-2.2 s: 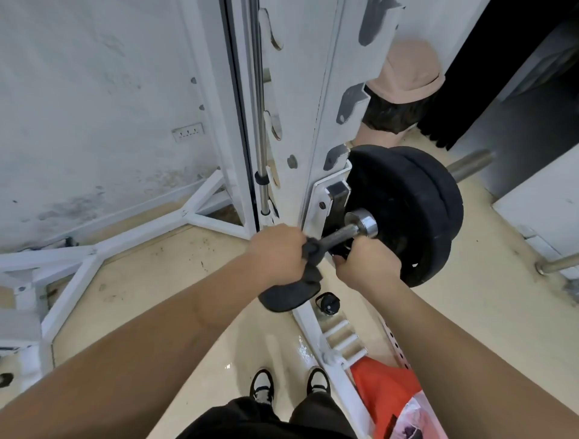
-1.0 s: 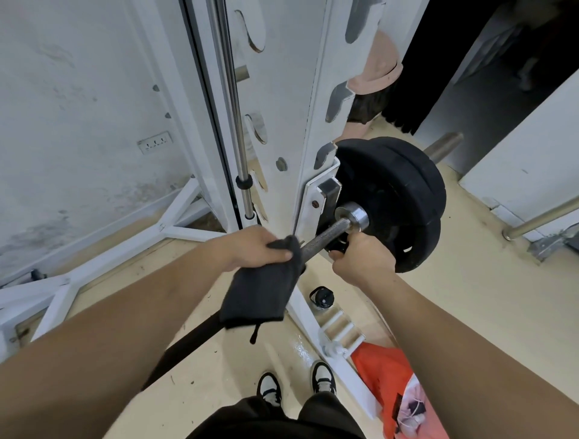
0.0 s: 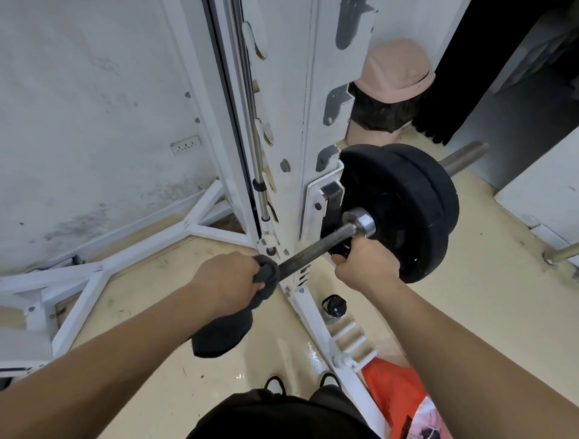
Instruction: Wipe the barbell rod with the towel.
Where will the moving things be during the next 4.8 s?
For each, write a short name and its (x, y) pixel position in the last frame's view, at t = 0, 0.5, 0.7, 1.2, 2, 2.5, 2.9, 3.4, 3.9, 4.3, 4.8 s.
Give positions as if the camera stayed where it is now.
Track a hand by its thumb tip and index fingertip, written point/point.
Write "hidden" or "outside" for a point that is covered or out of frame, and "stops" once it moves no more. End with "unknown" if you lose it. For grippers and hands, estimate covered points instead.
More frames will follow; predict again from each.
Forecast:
dark gray and green towel: (235, 312) (309, 252) (288, 271) (302, 269) (257, 291) (227, 308) (228, 330) (165, 361) (152, 363) (182, 357) (209, 335)
left hand: (260, 279)/(256, 281) (292, 295)/(304, 262) (265, 314)/(273, 288) (282, 296)/(288, 286) (270, 289)/(280, 284) (238, 300)/(243, 302) (207, 325)/(214, 319) (153, 363)/(156, 354) (145, 346)/(152, 338) (166, 324)/(166, 331) (228, 291)/(219, 300)
right hand: (336, 253)/(354, 253) (340, 253)/(356, 257) (338, 252)/(358, 257) (338, 251)/(357, 255) (337, 253)/(358, 261) (342, 267)/(342, 255) (328, 269)/(329, 257) (240, 317)/(240, 305) (239, 335)/(232, 309) (255, 316)/(249, 289) (281, 287)/(273, 260)

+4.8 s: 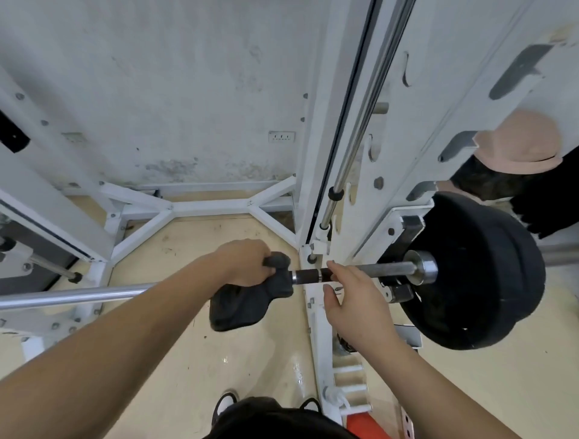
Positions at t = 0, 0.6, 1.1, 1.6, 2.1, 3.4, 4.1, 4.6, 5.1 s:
dark gray and green towel: (251, 294) (271, 289) (191, 295) (216, 369) (276, 321) (304, 294) (312, 281) (318, 282) (149, 344)
left hand: (280, 267)/(271, 271) (301, 275)/(301, 274) (236, 285)/(240, 278) (193, 321)/(205, 320) (233, 302)/(232, 293) (285, 261)/(288, 270) (338, 277)/(351, 265) (334, 283)/(347, 271) (117, 315)/(132, 291)
right hand: (328, 286)/(330, 259) (326, 293)/(325, 262) (298, 302)/(293, 283) (280, 291)/(279, 280) (304, 285)/(300, 278) (388, 296)/(387, 293) (387, 295)/(383, 291) (388, 284)/(385, 290) (186, 312)/(187, 321)

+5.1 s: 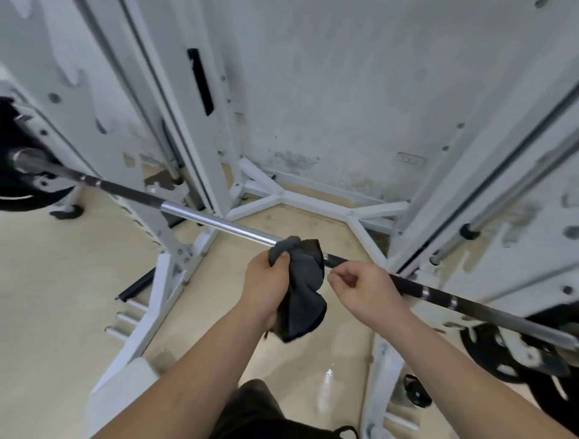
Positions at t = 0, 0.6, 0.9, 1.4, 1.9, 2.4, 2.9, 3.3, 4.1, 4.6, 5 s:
dark gray and green towel: (299, 288) (114, 179) (151, 205) (138, 201) (117, 211) (85, 204) (111, 198) (116, 196) (99, 198) (123, 198) (119, 230)
left hand: (285, 255)/(300, 241) (112, 175)/(116, 178) (158, 208)/(169, 200) (129, 210)/(143, 192) (105, 196)/(127, 182) (79, 190)/(102, 183) (136, 213)/(160, 203) (130, 206)/(153, 199) (119, 185)/(124, 185) (152, 203)/(155, 195) (66, 195)/(82, 206)
right hand: (331, 276)/(330, 284) (209, 201)/(209, 196) (217, 197)/(213, 195) (180, 196)/(182, 196) (151, 194)/(155, 194) (141, 199)/(147, 200) (170, 181)/(165, 185) (168, 185)/(162, 187) (163, 180)/(161, 180) (168, 191)/(163, 198) (141, 183)/(142, 185)

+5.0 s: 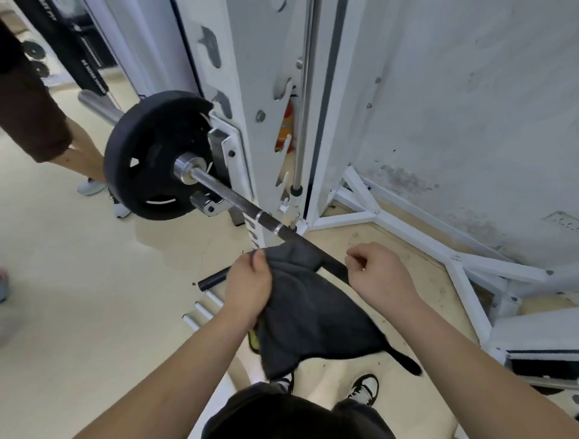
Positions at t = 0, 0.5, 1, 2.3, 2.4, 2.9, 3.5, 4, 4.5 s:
dark gray and green towel: (312, 312) (307, 264) (350, 305) (332, 260) (345, 269) (287, 290) (247, 201) (250, 211) (201, 180)
left hand: (256, 249)/(264, 261) (307, 263)/(307, 247) (349, 299)/(355, 278) (319, 257)/(319, 239) (340, 278)/(342, 256) (271, 266)/(261, 250) (265, 228)/(275, 209) (264, 234)/(281, 216) (210, 177)/(202, 166)
right hand: (350, 258)/(344, 255) (336, 265)/(336, 273) (371, 275)/(364, 275) (395, 276)/(381, 273) (396, 274)/(382, 271) (340, 252)/(334, 258) (302, 216)/(294, 218) (293, 210)/(277, 203) (245, 199)/(252, 209)

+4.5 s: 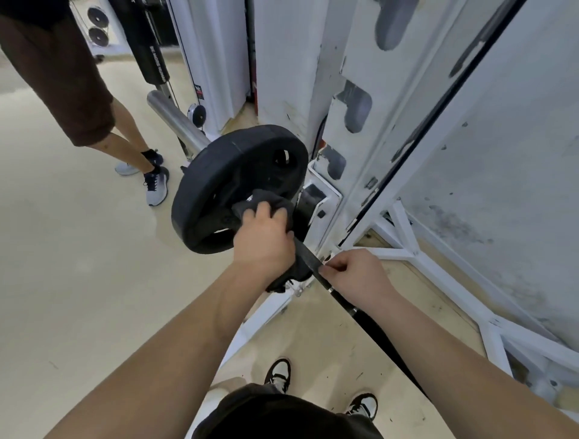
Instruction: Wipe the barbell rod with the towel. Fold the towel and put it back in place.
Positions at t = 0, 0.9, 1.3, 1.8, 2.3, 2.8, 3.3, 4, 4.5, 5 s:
dark gray and green towel: (274, 231) (300, 266) (329, 293) (302, 301) (325, 306) (336, 258) (369, 319) outside outside outside
left hand: (286, 231)/(278, 214) (298, 259)/(307, 246) (310, 273)/(319, 256) (295, 284)/(300, 276) (307, 289)/(312, 280) (350, 272)/(351, 256) (385, 294)/(376, 288) (483, 431)/(488, 419) outside outside
right hand: (323, 266)/(331, 282) (359, 274)/(349, 278) (369, 273)/(358, 279) (342, 287)/(342, 296) (353, 282)/(347, 291) (383, 289)/(376, 299) (466, 354)/(455, 367) outside outside outside

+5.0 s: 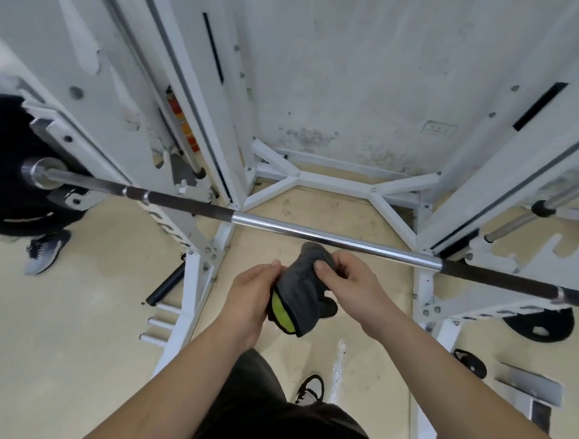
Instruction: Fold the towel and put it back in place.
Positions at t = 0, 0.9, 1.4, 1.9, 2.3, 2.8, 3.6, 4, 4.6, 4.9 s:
dark gray and green towel: (302, 291) (147, 366) (156, 433) outside outside outside (182, 394) (169, 403) (175, 415) (185, 425)
left hand: (279, 261)/(294, 275) (134, 355)/(137, 347) (135, 421)/(164, 406) outside/(79, 426) outside/(30, 404) outside (163, 408)/(159, 404) (140, 415)/(145, 405) (148, 415)/(142, 411) (163, 438)/(159, 430)
right hand: (315, 262)/(321, 274) (140, 353)/(170, 351) (173, 389)/(153, 377) (102, 402)/(130, 408) outside outside (200, 366)/(197, 361) (199, 375)/(193, 376) (203, 385)/(195, 387) (222, 404)/(210, 404)

